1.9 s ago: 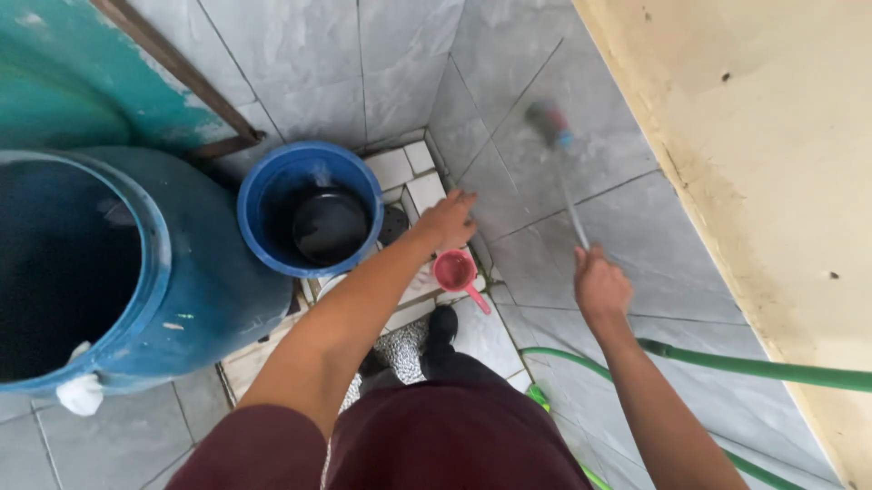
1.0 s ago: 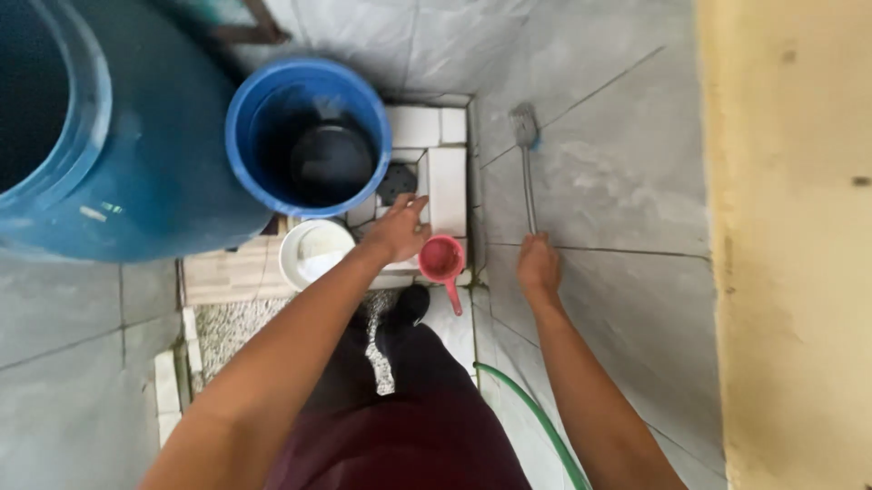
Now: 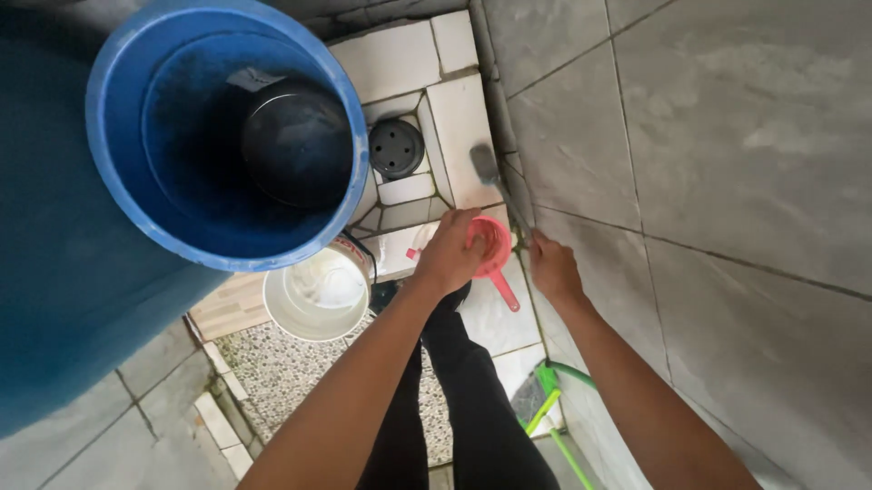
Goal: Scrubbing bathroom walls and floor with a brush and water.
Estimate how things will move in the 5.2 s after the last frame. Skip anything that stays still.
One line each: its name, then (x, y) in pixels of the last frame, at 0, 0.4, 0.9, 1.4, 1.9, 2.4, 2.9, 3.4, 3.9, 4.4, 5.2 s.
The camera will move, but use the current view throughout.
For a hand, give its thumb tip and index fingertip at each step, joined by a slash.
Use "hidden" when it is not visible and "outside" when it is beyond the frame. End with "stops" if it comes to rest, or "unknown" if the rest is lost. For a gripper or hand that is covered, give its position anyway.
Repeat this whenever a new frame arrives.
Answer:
long-handled grey scrub brush: (511, 207) (508, 181) (526, 190) (532, 238) (526, 224) (533, 254) (542, 284) (536, 271) (554, 290) (415, 293) outside
left hand: (479, 238)/(477, 209) (472, 221)/(471, 195) (493, 224)/(490, 201) (485, 221)/(484, 202) (503, 224)/(503, 204) (507, 233)/(509, 213) (498, 243)/(500, 226) (495, 253)/(494, 242) (470, 284)/(466, 262) (254, 425)/(249, 390) outside
right hand: (532, 238)/(532, 228) (529, 226)/(531, 215) (544, 234)/(545, 213) (545, 270)/(547, 256) (540, 257)/(542, 239) (544, 293)/(548, 274) (552, 307)/(552, 292) (545, 293)/(546, 278) (567, 326)/(571, 308) (470, 362)/(454, 324) outside

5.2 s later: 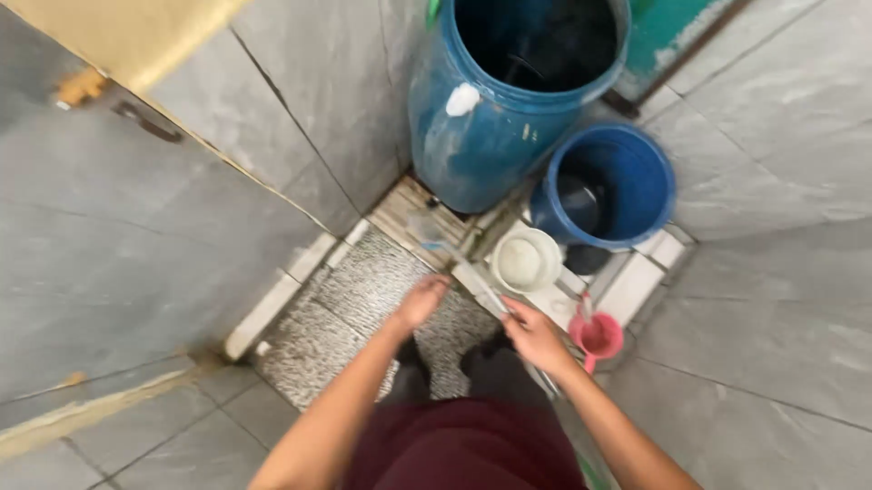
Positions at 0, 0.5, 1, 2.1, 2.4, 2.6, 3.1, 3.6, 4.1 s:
long-handled grey scrub brush: (480, 284) (453, 281) (533, 248) (535, 315) (542, 224) (568, 198) (591, 155) (635, 110) (654, 145)
left hand: (450, 288)/(455, 286) (434, 262)/(447, 271) (526, 237)/(525, 254) (505, 265)/(500, 270) (479, 209)/(479, 214) (458, 189)/(461, 192) (520, 173)/(525, 170) (498, 162)/(530, 144) (538, 209)/(561, 175)
right hand: (511, 320)/(508, 300) (476, 322)/(469, 286) (566, 285)/(562, 265) (513, 351)/(515, 343) (522, 272)/(529, 259) (543, 237)/(554, 227) (567, 195)/(569, 192) (623, 157)/(630, 154) (650, 198)/(649, 192)

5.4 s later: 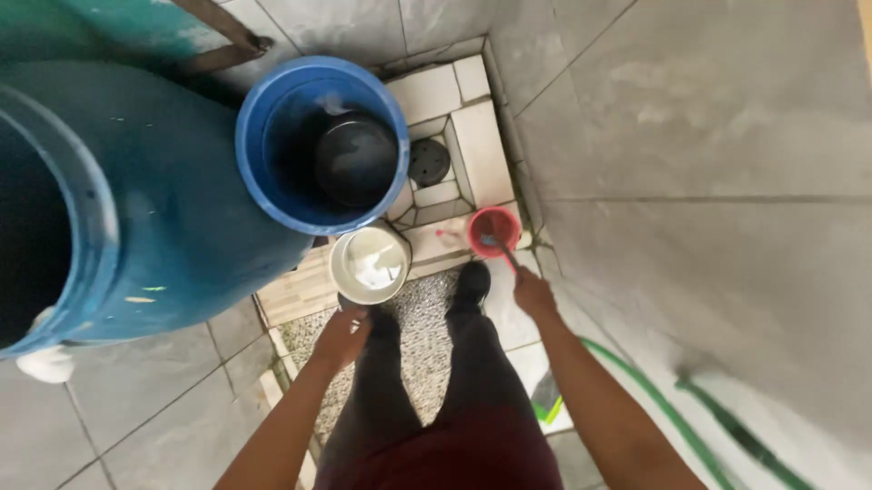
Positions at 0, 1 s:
left hand: (367, 321)/(363, 313) (349, 352)/(347, 342)

